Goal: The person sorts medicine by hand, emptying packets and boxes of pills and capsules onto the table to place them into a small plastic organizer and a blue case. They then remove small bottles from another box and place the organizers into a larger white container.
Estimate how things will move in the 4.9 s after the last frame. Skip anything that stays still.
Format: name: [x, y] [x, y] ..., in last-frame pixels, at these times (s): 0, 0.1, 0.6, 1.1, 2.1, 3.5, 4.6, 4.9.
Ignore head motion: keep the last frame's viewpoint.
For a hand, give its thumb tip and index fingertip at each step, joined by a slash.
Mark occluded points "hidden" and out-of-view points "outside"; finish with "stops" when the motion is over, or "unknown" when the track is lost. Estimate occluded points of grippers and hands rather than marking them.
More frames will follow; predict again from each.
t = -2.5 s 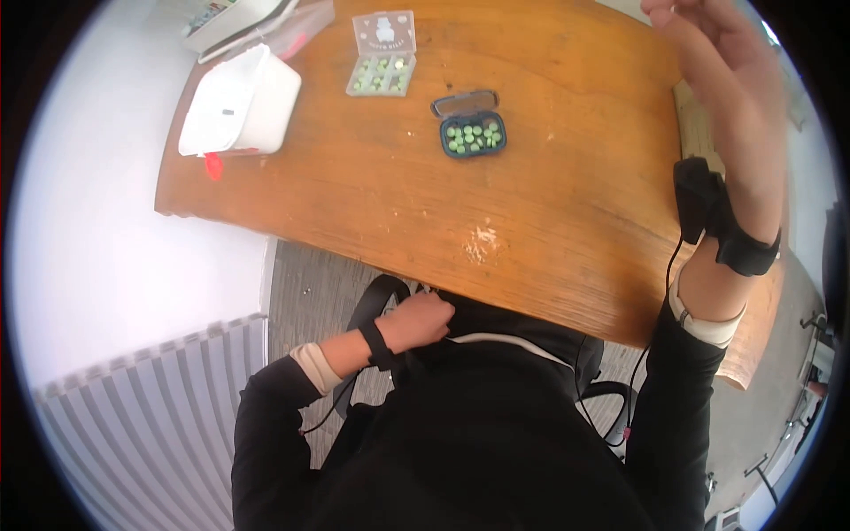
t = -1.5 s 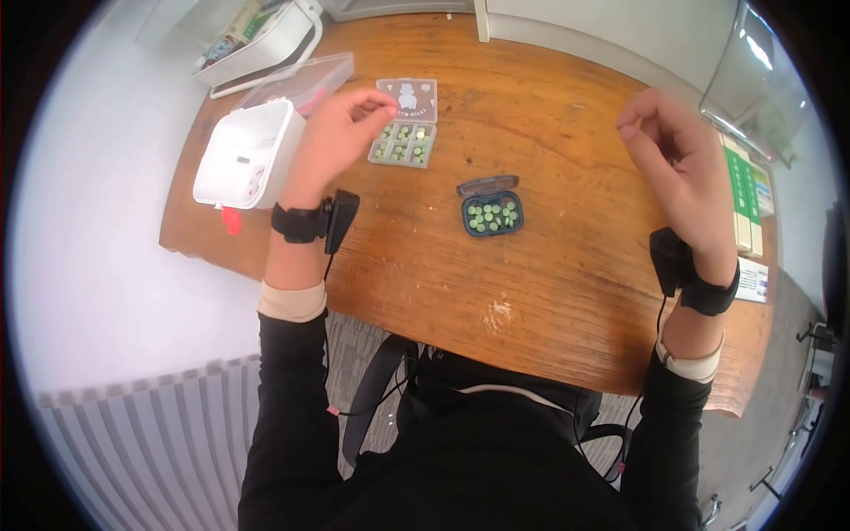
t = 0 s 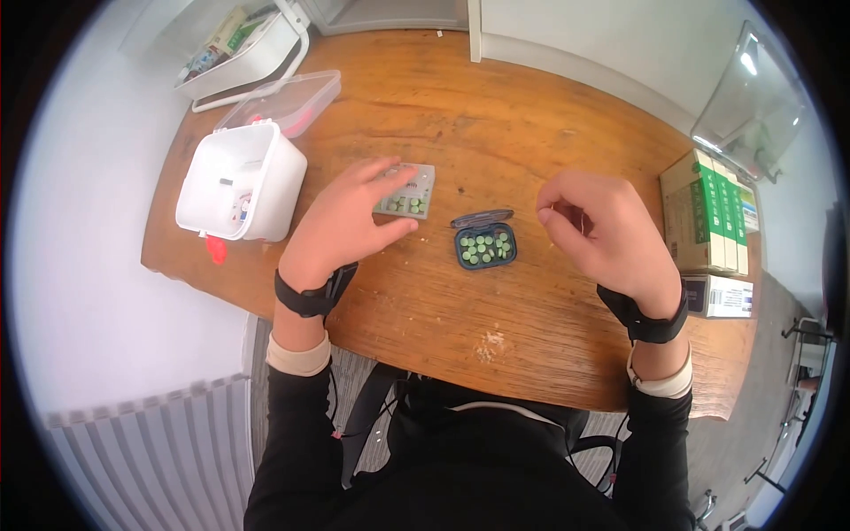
clear Hello Kitty pill organizer: [405, 192] [409, 192] [406, 191] [405, 194] [401, 195] [351, 196] [236, 203] [240, 205]
dark blue pill case: [485, 244] [485, 244] [482, 249] [479, 255] [484, 255] [443, 187] [443, 196] [441, 200]
left hand: [405, 220]/[411, 171] [403, 225]/[412, 177] [393, 218]/[412, 193] [395, 219]/[410, 191] [394, 219]/[402, 176] [341, 231]/[345, 175] [210, 227]/[232, 183] [214, 230]/[238, 185]
right hand: [551, 215]/[551, 212] [538, 222]/[537, 212] [499, 259]/[481, 221] [484, 300]/[470, 261] [485, 281]/[469, 263] [430, 204]/[425, 176] [433, 219]/[427, 181] [431, 223]/[422, 185]

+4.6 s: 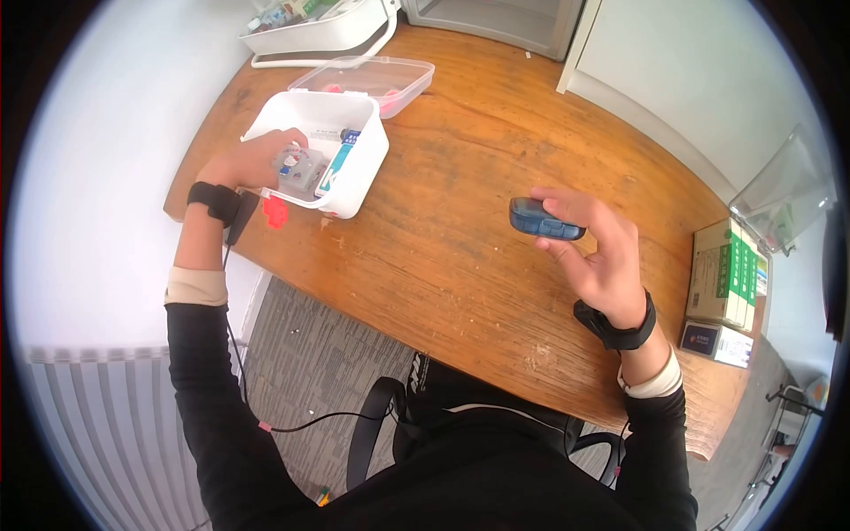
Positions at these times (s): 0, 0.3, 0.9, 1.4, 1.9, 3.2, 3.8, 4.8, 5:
dark blue pill case: [546, 219] [548, 224] [519, 235] [464, 288] [295, 127] [325, 145] stops
left hand: [267, 188]/[300, 148] [270, 192]/[305, 152] [323, 151]/[331, 131] [459, 328]/[467, 254] [294, 153]/[308, 114] [317, 90]/[318, 90] [594, 208]/[579, 205] [597, 188]/[585, 207] [597, 190]/[588, 208]
right hand: [541, 238]/[551, 206] [542, 242]/[551, 210] [524, 253]/[524, 222] [485, 301]/[470, 288] [509, 261]/[503, 241] [552, 225]/[565, 243] [645, 223]/[646, 250] [799, 210]/[782, 250] [803, 212]/[787, 254]

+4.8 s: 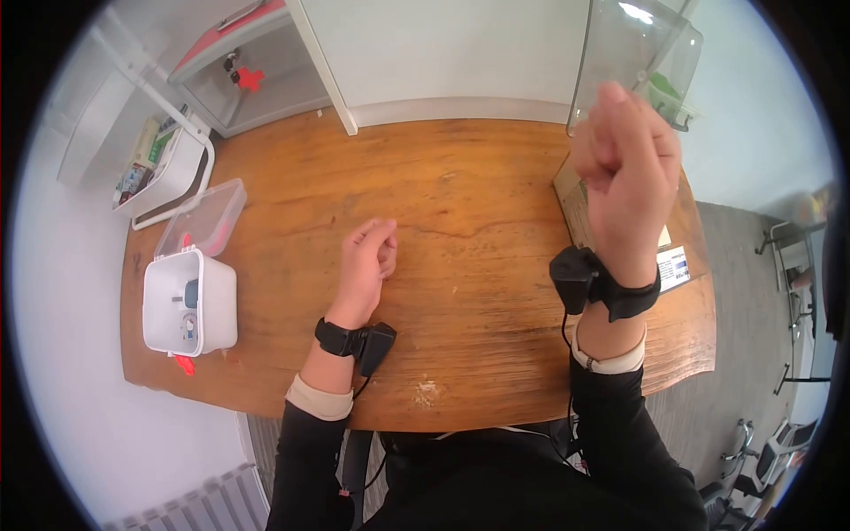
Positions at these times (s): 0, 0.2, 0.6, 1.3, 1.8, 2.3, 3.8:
white and blue medicine box: [668, 268] [668, 268] [668, 268] [668, 268] [637, 274] [638, 273] [444, 224]
left hand: [388, 221]/[385, 246] [390, 222]/[390, 244] [400, 227]/[404, 245] [399, 225]/[404, 241] [400, 225]/[403, 241] [399, 226]/[404, 240] [385, 236]/[380, 200]
right hand: [594, 87]/[603, 159] [599, 84]/[611, 160] [474, 123]/[503, 169] [666, 197]/[676, 194] [679, 278]/[679, 249] [684, 283]/[678, 248] [481, 216]/[475, 186]

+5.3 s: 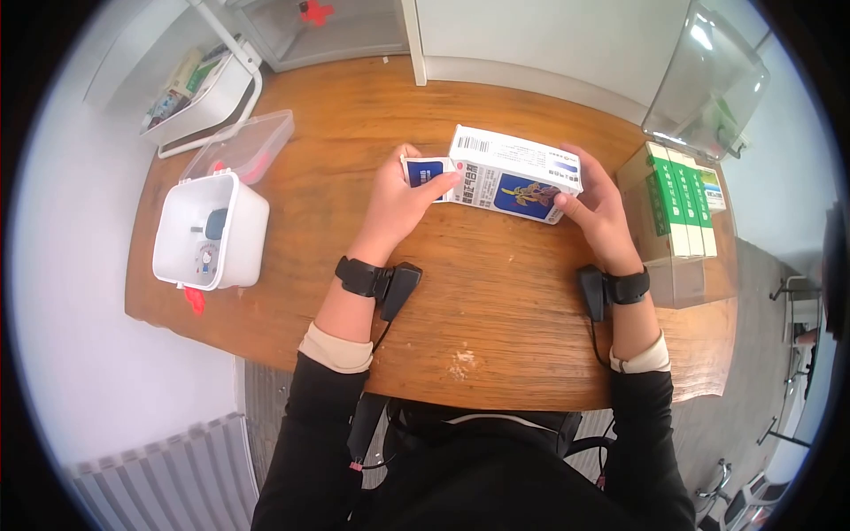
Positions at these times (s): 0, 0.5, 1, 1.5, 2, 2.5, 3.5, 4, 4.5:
white and blue medicine box: [513, 175] [515, 145] [537, 134] [634, 160] [752, 199] [757, 259] [381, 85] [351, 105] [348, 87]
plastic tray of small bottles: hidden hidden hidden [487, 172] [472, 158] stops
left hand: [458, 180]/[435, 168] [441, 163]/[452, 147] [430, 156]/[452, 143] [453, 168]/[448, 163] [418, 151]/[414, 131] [416, 155]/[420, 135] [326, 112]/[353, 110] [323, 132]/[329, 127] [354, 132]/[357, 118]
right hand: [557, 189]/[560, 148] [535, 114]/[544, 71] [589, 90]/[587, 50] [714, 135]/[700, 102] [809, 229]/[799, 198] [791, 304]/[799, 250] [597, 291]/[595, 250] [727, 244]/[728, 223] [709, 242]/[713, 209]

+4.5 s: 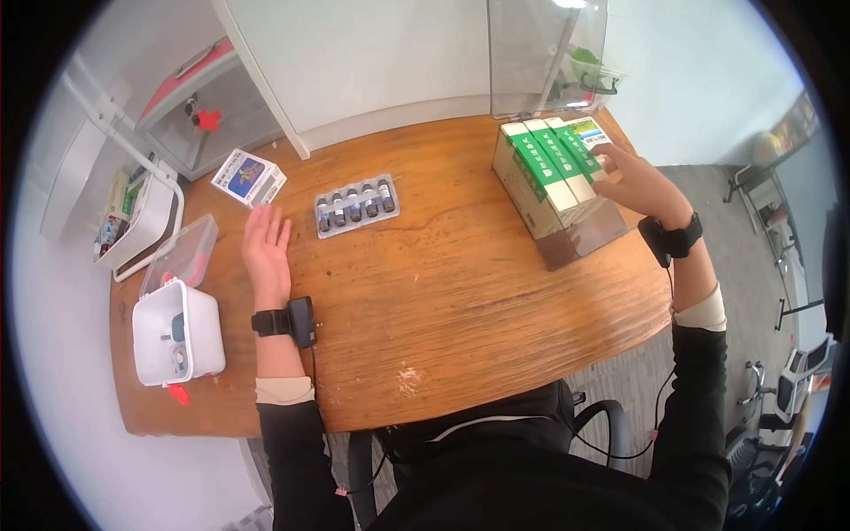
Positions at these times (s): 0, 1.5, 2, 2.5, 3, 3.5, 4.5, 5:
green and cream medicine box: [578, 151] [377, 210] [381, 204] [398, 153] [362, 153] [415, 123] [255, 180] [240, 181]
bunch of green and white medicine sachets: hidden hidden hidden hidden [335, 191] [348, 227] stops
left hand: [259, 220]/[260, 206] [336, 235]/[311, 190] [338, 234]/[313, 194] [304, 223]/[296, 200] [305, 219]/[311, 209] [284, 226]/[279, 214] [246, 221]/[262, 204] [253, 228]/[267, 213]
right hand: [597, 182]/[592, 151] [402, 152]/[398, 145] [399, 145]/[399, 135] [418, 113]/[426, 87] [388, 130]/[377, 97] [451, 95]/[455, 54] [386, 145]/[393, 135] [559, 126]/[563, 110]

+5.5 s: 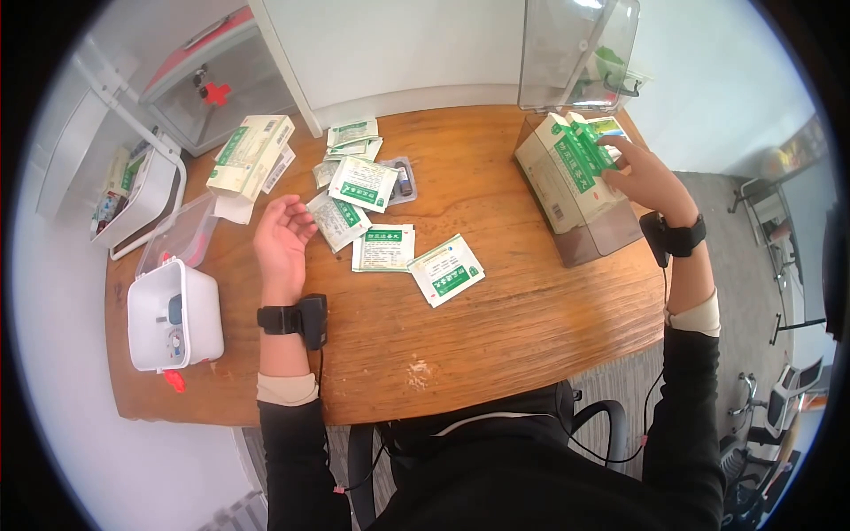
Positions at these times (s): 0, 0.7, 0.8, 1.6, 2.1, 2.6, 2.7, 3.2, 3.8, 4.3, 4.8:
green and cream medicine box: [592, 155] [399, 172] [391, 173] [436, 110] [439, 112] [458, 117] [462, 107] [406, 157] [347, 160] [224, 117] [219, 131]
left hand: [278, 204]/[293, 198] [329, 209]/[346, 186] [331, 210]/[347, 189] [313, 203]/[314, 190] [317, 203]/[322, 193] [316, 202]/[323, 194] [316, 202]/[323, 194] [345, 210]/[355, 188] [311, 207]/[336, 195] [258, 197]/[265, 172] [308, 205]/[320, 191]
right hand: [609, 171]/[604, 146] [423, 109]/[427, 68] [416, 112]/[419, 77] [454, 98]/[450, 50] [467, 87]/[459, 41] [480, 91]/[465, 48] [488, 83]/[478, 42] [419, 112]/[420, 75] [392, 117]/[403, 65] [550, 66]/[524, 40] [575, 170]/[578, 141]

